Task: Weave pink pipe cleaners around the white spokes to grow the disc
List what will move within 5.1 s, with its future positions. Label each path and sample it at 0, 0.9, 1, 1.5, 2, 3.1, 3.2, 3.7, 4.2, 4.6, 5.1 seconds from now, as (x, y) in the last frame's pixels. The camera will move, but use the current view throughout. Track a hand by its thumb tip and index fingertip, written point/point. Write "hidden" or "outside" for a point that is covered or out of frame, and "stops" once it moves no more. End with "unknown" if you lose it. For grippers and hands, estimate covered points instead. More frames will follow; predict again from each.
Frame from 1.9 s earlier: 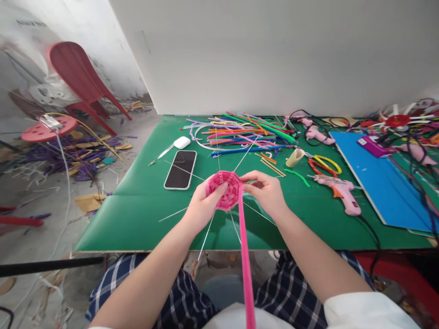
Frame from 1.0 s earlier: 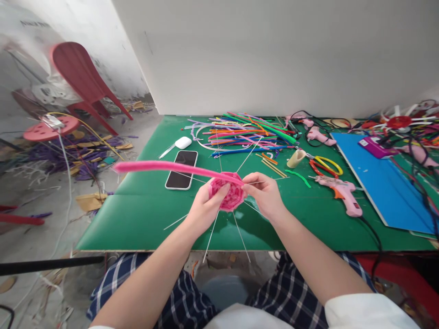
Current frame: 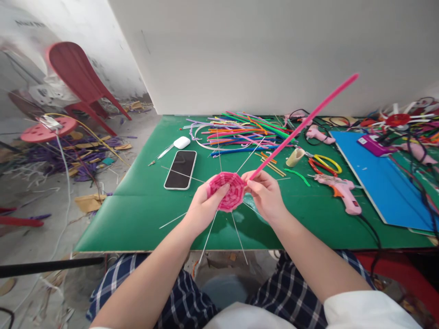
pink woven disc with white spokes: (226, 191) (224, 192) (221, 191) (223, 197) (225, 207) (214, 189) (213, 188) (214, 187) (213, 185) (212, 184) (215, 186)
pink pipe cleaner: (302, 126) (251, 160) (249, 158) (248, 169) (223, 187) (251, 233) (245, 236) (235, 223) (246, 213) (249, 239) (253, 220)
left hand: (232, 184)/(235, 179) (232, 184)/(234, 182) (230, 184)/(233, 181) (228, 188)/(231, 180) (229, 197)/(236, 193) (218, 181)/(218, 175) (216, 181)/(217, 175) (217, 179)/(219, 174) (217, 177)/(217, 171) (216, 177)/(217, 171) (219, 178)/(220, 174)
right hand: (246, 181)/(246, 181) (255, 180)/(242, 179) (248, 188)/(239, 178) (248, 192)/(241, 181) (255, 201)/(250, 193) (241, 196)/(238, 187) (239, 196)/(237, 190) (239, 196)/(232, 195) (237, 188)/(236, 182) (238, 194)/(232, 186) (236, 190)/(235, 184)

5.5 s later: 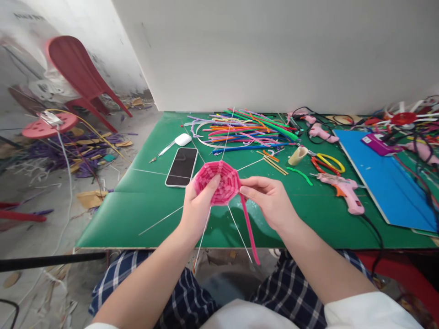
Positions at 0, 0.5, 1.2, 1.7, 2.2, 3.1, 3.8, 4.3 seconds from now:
pink pipe cleaner: (249, 227) (236, 238) (242, 249) (241, 255) (256, 257) (210, 257) (188, 232) (208, 177)

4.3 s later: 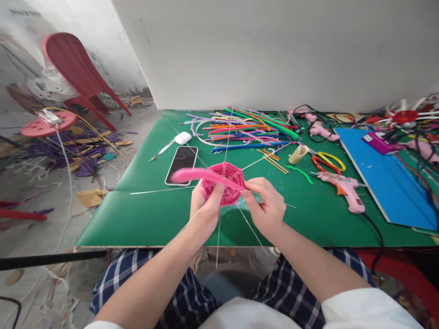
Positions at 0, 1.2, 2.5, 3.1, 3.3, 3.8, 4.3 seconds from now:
pink woven disc with white spokes: (222, 185) (225, 188) (221, 185) (231, 184) (228, 189) (226, 198) (223, 196)
pink pipe cleaner: (208, 175) (278, 141) (273, 138) (258, 125) (239, 135) (232, 151) (220, 147)
left hand: (228, 178)/(229, 172) (229, 181)/(229, 174) (224, 177)/(226, 172) (211, 217)/(223, 168) (214, 208)/(230, 175) (233, 192)/(237, 189) (229, 188)/(228, 180)
right hand: (243, 191)/(239, 188) (249, 186)/(243, 189) (242, 187)/(245, 184) (250, 178)/(254, 173) (245, 182)/(247, 177) (240, 186)/(240, 175) (240, 187)/(238, 178)

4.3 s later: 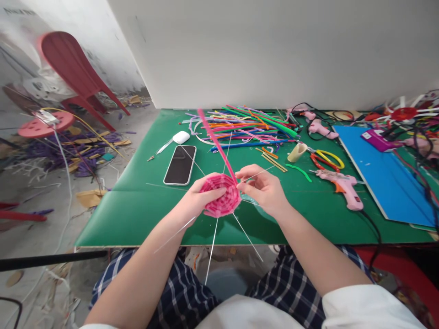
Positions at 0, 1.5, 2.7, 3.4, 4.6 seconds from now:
pink woven disc with white spokes: (221, 195) (226, 200) (216, 187) stops
pink pipe cleaner: (217, 145) (229, 184) (224, 169) (254, 213) (261, 227)
left hand: (227, 187)/(226, 179) (234, 196)/(237, 186) (224, 182)/(220, 170) (221, 180)/(217, 170) (225, 181)/(219, 169)
right hand: (237, 186)/(235, 176) (248, 191)/(246, 188) (240, 191)/(235, 175) (245, 187)/(232, 183) (243, 188)/(236, 185)

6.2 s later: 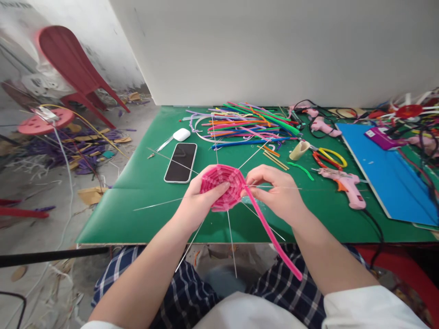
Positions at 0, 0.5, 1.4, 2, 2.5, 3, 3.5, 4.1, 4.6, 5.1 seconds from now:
pink pipe cleaner: (270, 233) (247, 237) (230, 235) (224, 205) (267, 145) (275, 162) (256, 143) (256, 152) (270, 159) (271, 190)
left hand: (231, 183)/(229, 173) (229, 183)/(228, 173) (229, 183)/(227, 173) (230, 182)/(230, 173) (230, 183)/(230, 173) (234, 185)/(235, 176) (231, 183)/(230, 173) (233, 186)/(233, 177) (237, 189)/(236, 181) (230, 183)/(228, 174)
right hand: (242, 188)/(248, 190) (244, 188)/(246, 190) (242, 190)/(239, 184) (239, 185)/(239, 182) (246, 180)/(245, 187) (260, 174)/(259, 172) (244, 178)/(245, 175) (245, 181)/(244, 171) (253, 190)/(250, 188) (244, 186)/(244, 182)

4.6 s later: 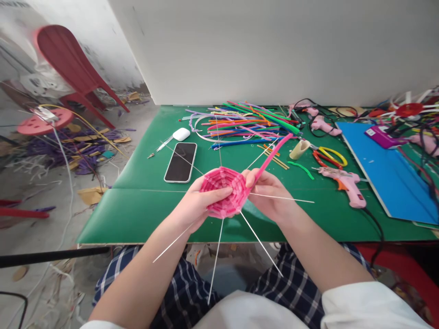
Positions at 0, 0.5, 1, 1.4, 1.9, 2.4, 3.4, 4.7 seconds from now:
pink woven disc with white spokes: (224, 192) (219, 185) (213, 180) (223, 179) (231, 182) (226, 188) (224, 188) (230, 195)
pink pipe cleaner: (270, 158) (271, 189) (256, 202) (265, 189) (273, 175) (263, 178) (261, 178) (227, 182)
left hand: (237, 189)/(236, 181) (230, 182)/(228, 174) (221, 175)/(215, 167) (233, 179)/(231, 170) (204, 193)/(222, 161) (230, 176)/(231, 174) (227, 175)/(228, 174) (233, 184)/(235, 179)
right hand: (253, 189)/(250, 187) (244, 185)/(244, 182) (233, 197)/(234, 173) (244, 177)/(243, 170) (250, 169)/(246, 167) (242, 175)/(238, 171) (240, 178)/(239, 177) (239, 187)/(241, 182)

